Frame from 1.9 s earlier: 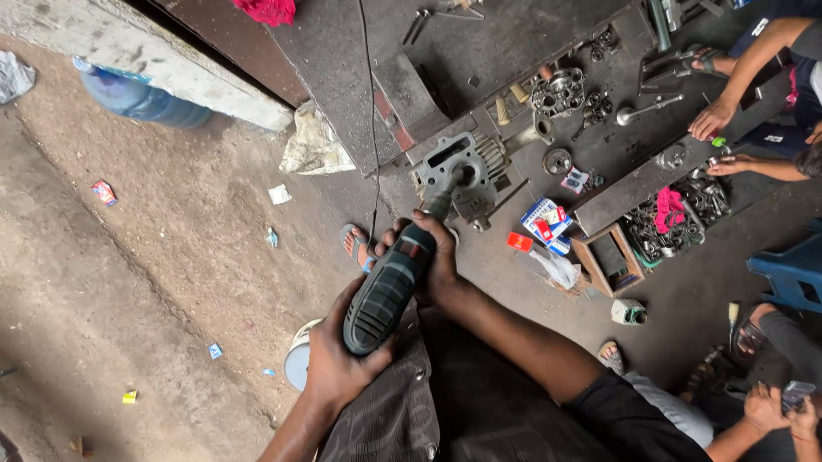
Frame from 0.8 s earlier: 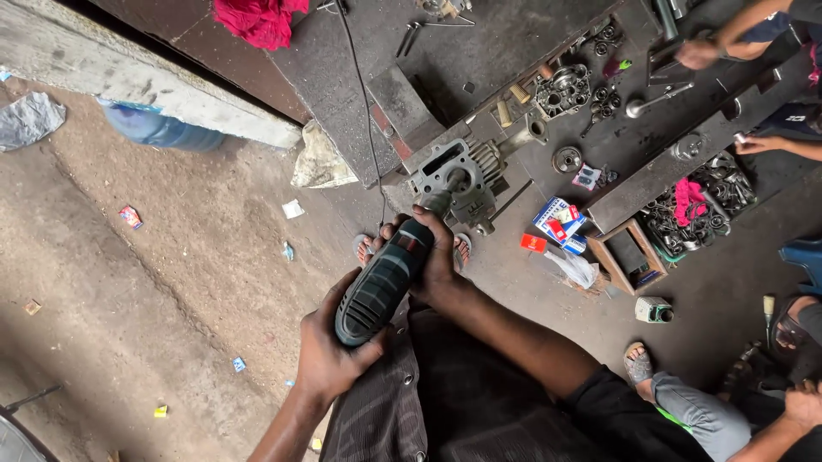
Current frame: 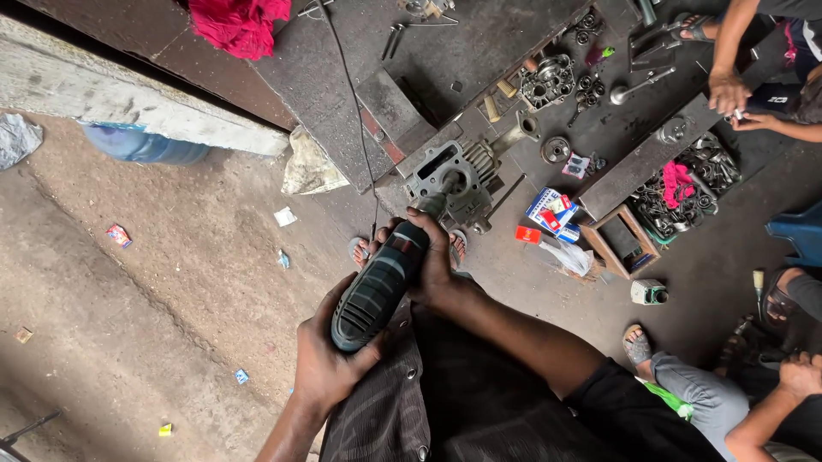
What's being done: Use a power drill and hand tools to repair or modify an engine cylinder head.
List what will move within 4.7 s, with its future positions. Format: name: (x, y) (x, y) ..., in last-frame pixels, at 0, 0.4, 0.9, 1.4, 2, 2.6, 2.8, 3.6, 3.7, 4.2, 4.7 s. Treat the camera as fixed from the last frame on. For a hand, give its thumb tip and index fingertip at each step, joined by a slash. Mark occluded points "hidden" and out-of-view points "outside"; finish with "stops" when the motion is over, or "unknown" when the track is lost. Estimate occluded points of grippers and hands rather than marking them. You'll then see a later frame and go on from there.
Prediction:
dark teal corded power drill: (384, 276) (386, 275) (386, 277) (387, 277) (390, 278) (393, 280) (391, 282) (399, 287) (396, 283) (401, 288) (406, 293)
left hand: (382, 337)/(352, 277) (380, 334)/(354, 274) (383, 339)/(352, 277) (381, 338)/(350, 276) (383, 342)/(357, 272) (391, 339)/(359, 282) (390, 346)/(358, 286) (400, 344)/(363, 286) (399, 342)/(364, 286) (405, 349)/(367, 290) (416, 353)/(374, 299)
right hand: (413, 212)/(393, 227) (417, 214)/(396, 227) (419, 211)/(390, 228) (421, 216)/(394, 234) (424, 213)/(398, 232) (420, 217)/(397, 236) (420, 220)/(395, 240) (421, 220)/(398, 242) (422, 220)/(398, 242) (425, 220)/(400, 241) (420, 221)/(399, 247)

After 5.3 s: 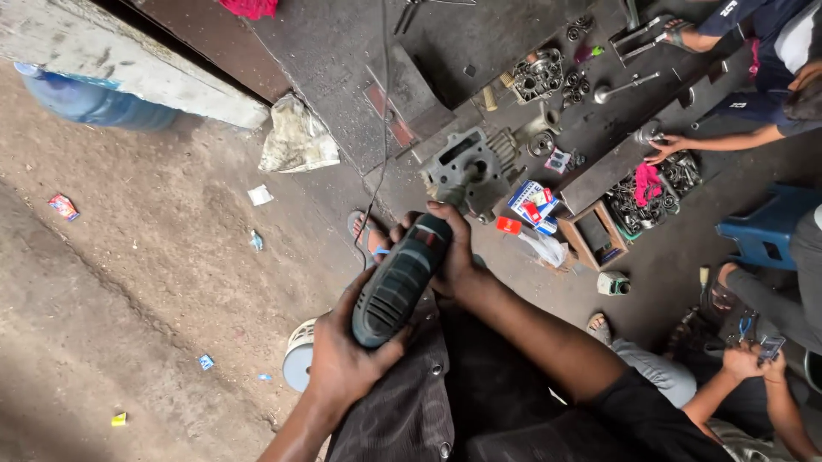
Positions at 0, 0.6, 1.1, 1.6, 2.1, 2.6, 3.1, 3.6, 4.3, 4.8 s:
dark teal corded power drill: (406, 269) (416, 269) (417, 284) (417, 284) (416, 285) (419, 284) (419, 284) (418, 284) (424, 282) (415, 274)
left hand: (407, 333)/(370, 267) (415, 334)/(379, 274) (430, 352)/(378, 295) (428, 352)/(384, 299) (431, 351)/(387, 299) (433, 351)/(384, 298) (434, 352)/(387, 300) (433, 352)/(386, 300) (435, 349)/(391, 295) (436, 350)/(379, 294)
right hand: (437, 202)/(408, 227) (442, 230)/(451, 245) (434, 339)/(401, 263) (428, 336)/(410, 267) (427, 335)/(410, 273) (432, 336)/(410, 269) (431, 335)/(413, 270) (430, 336)/(411, 270) (435, 334)/(420, 264) (432, 334)/(408, 260)

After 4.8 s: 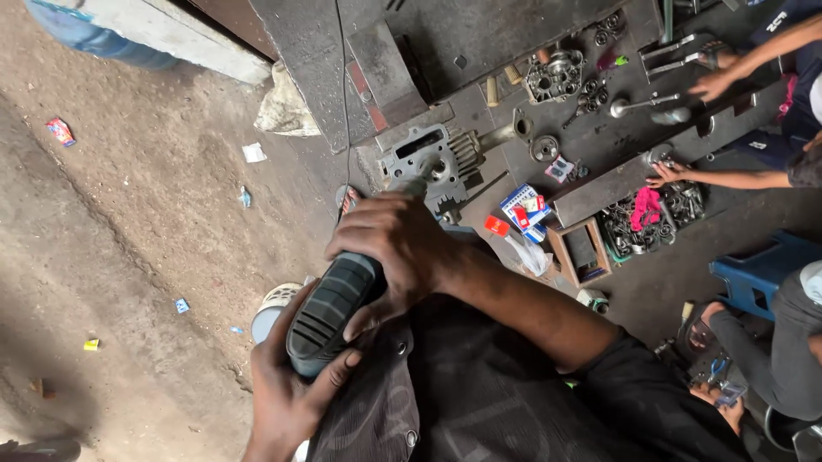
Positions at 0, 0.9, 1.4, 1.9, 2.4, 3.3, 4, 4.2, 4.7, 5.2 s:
dark teal corded power drill: (355, 273) (360, 272) (362, 272) (359, 272) (364, 271) (377, 268) (377, 272) (386, 275) (453, 274) (285, 224)
left hand: (360, 354)/(319, 287) (366, 341)/(324, 284) (364, 343)/(325, 284) (362, 343)/(326, 285) (367, 341)/(324, 277) (378, 340)/(335, 272) (376, 340)/(334, 272) (387, 342)/(344, 266) (473, 288)/(468, 228) (274, 221)/(275, 226)
right hand: (353, 339)/(350, 258) (353, 325)/(355, 253) (354, 325)/(357, 254) (350, 326)/(355, 255) (359, 328)/(356, 249) (373, 326)/(369, 244) (375, 328)/(369, 247) (382, 317)/(377, 246) (473, 234)/(478, 219) (305, 201)/(327, 202)

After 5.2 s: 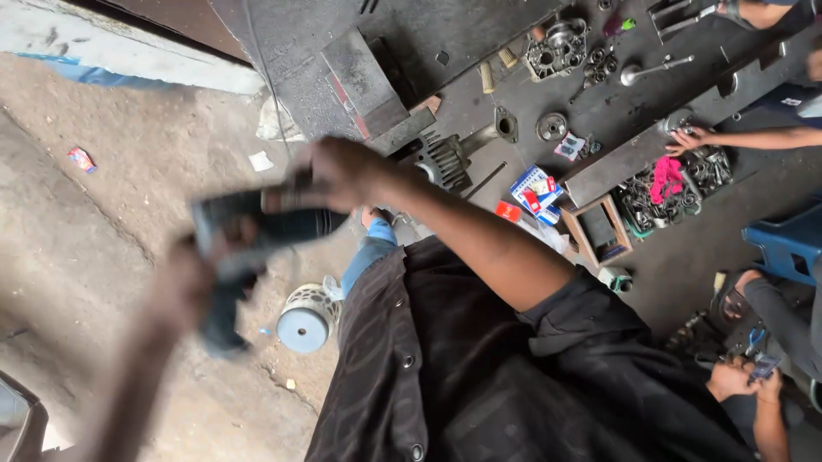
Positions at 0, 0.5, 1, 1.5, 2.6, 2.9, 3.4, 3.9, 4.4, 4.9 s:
dark teal corded power drill: (263, 231) (358, 312) (381, 322) (422, 232) (419, 120) (536, 111) (433, 302) (363, 339) (365, 331) (368, 317)
left hand: (248, 230)/(257, 233) (369, 376)/(328, 332) (402, 393)/(335, 340) (444, 276)/(391, 253) (466, 184)/(394, 186) (493, 199)/(464, 159) (457, 369)/(392, 283) (395, 404)/(323, 359) (393, 393)/(335, 351) (398, 377)/(340, 337)
right hand: (278, 208)/(309, 205) (366, 360)/(345, 297) (390, 362)/(354, 304) (407, 295)/(391, 260) (422, 149)/(401, 140) (452, 161)/(425, 144) (435, 283)/(409, 255) (393, 402)/(341, 322) (384, 384)/(346, 313) (385, 371)/(354, 299)

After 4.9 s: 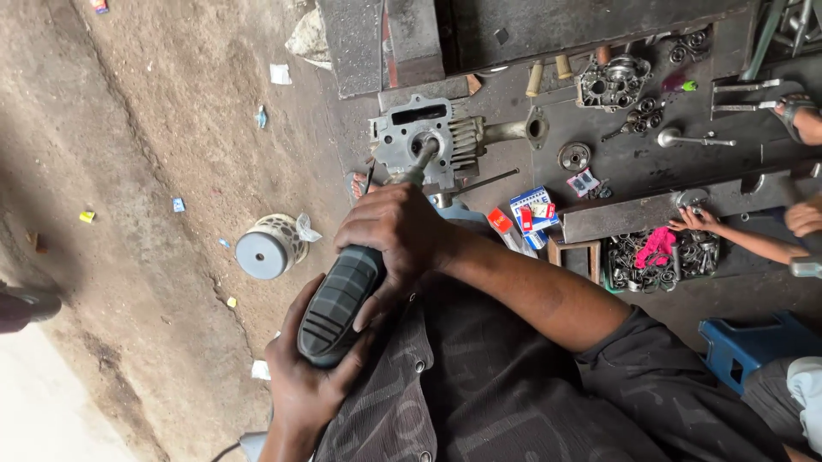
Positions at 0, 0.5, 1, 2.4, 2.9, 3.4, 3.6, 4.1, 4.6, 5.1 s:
left hand: (367, 340)/(321, 282) (362, 351)/(305, 285) (367, 346)/(315, 283) (375, 343)/(322, 282) (372, 345)/(319, 284) (371, 344)/(319, 283) (369, 341)/(319, 281) (370, 341)/(324, 283) (370, 334)/(321, 271) (353, 324)/(324, 271)
right hand: (359, 328)/(349, 247) (357, 333)/(342, 245) (363, 329)/(350, 248) (373, 331)/(356, 248) (370, 331)/(354, 249) (368, 330)/(353, 247) (368, 327)/(351, 247) (364, 329)/(351, 250) (359, 328)/(345, 248) (331, 327)/(330, 261)

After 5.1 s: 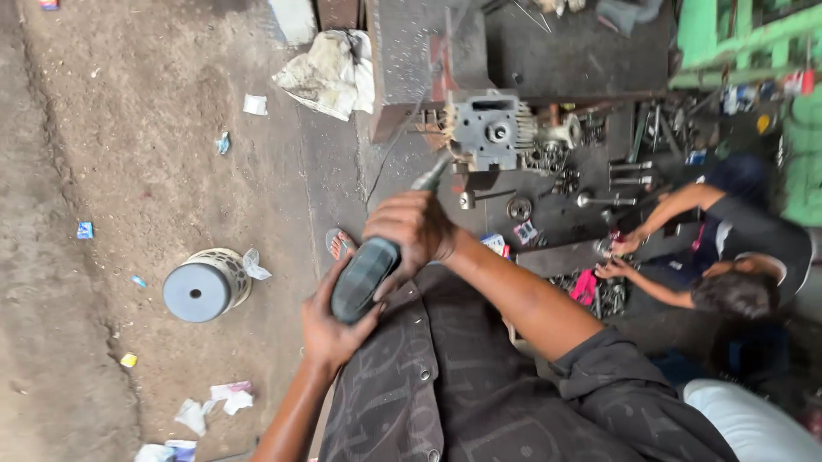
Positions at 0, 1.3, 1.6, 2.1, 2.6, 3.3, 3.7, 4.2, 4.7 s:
dark teal corded power drill: (380, 254) (403, 240) (390, 230) (407, 230) (367, 192) (393, 219) (416, 224) (420, 221) (404, 209)
left hand: (381, 305)/(347, 255) (386, 286)/(398, 222) (359, 244)/(394, 217) (378, 246)/(412, 199) (339, 236)/(346, 171) (398, 256)/(387, 229) (407, 274)/(392, 217) (382, 256)/(394, 214) (374, 237)/(380, 197)
right hand: (376, 296)/(374, 233) (413, 242)/(418, 214) (390, 235)/(408, 212) (437, 218)/(434, 197) (371, 193)/(378, 171) (363, 223)/(379, 208) (418, 218)/(432, 206) (435, 156)/(435, 165) (426, 151)/(428, 162)

